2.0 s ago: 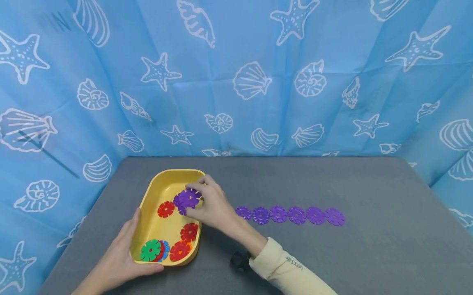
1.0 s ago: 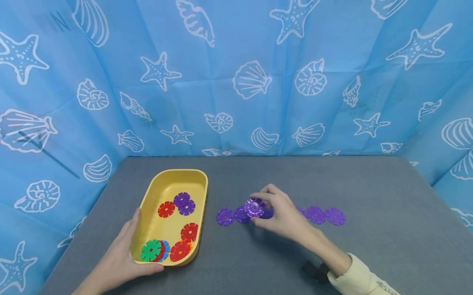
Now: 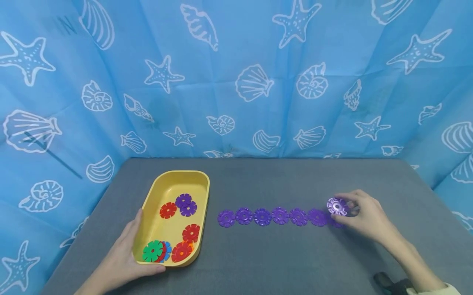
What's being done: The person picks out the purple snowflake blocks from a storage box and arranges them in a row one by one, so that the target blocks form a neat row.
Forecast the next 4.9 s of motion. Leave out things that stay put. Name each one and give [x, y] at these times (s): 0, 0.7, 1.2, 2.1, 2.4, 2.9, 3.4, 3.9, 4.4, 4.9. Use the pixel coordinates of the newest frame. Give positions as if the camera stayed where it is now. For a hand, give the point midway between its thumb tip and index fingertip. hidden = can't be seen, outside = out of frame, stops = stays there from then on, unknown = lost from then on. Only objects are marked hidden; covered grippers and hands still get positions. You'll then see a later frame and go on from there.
purple snowflake block: [337, 206] [358, 219] stops
right hand: [338, 208] [361, 220] [356, 218] [304, 192] [273, 190] [217, 197] [175, 203] [176, 201] [184, 209] [182, 210]

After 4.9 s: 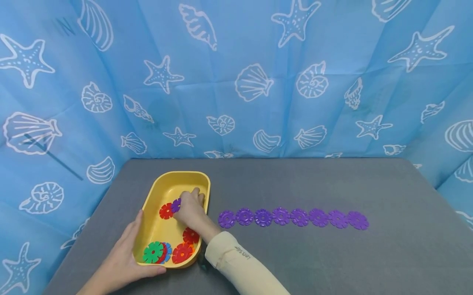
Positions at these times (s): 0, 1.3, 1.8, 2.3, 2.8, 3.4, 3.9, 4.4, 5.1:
purple snowflake block: [178, 206] [175, 207] [200, 210] [243, 213] [293, 210] [357, 218] [375, 222] stops
right hand: [182, 211] [178, 207] [201, 211] [244, 215] [295, 211] [358, 220] [377, 223] [380, 220] [376, 217]

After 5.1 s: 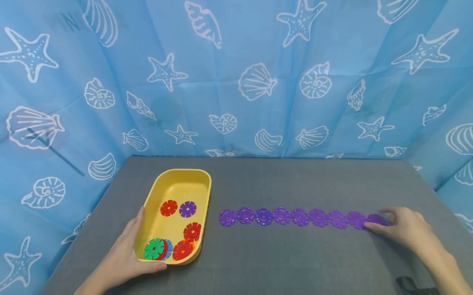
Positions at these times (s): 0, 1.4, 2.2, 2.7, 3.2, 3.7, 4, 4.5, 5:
purple snowflake block: [188, 209] [188, 209] [188, 209] [188, 209] [182, 210] [179, 216] [177, 215] [173, 217] [168, 210]
right hand: [376, 218] [255, 186] [182, 198] [174, 210] [184, 210] [181, 220] [179, 222] [175, 223] [168, 212]

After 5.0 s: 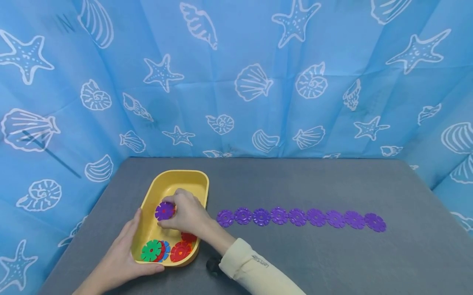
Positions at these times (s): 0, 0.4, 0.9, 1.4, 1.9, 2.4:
purple snowflake block: [165, 211] [176, 209] [204, 205] [243, 208] [288, 208] hidden
right hand: [165, 214] [177, 210] [203, 206] [241, 209] [290, 210] unknown

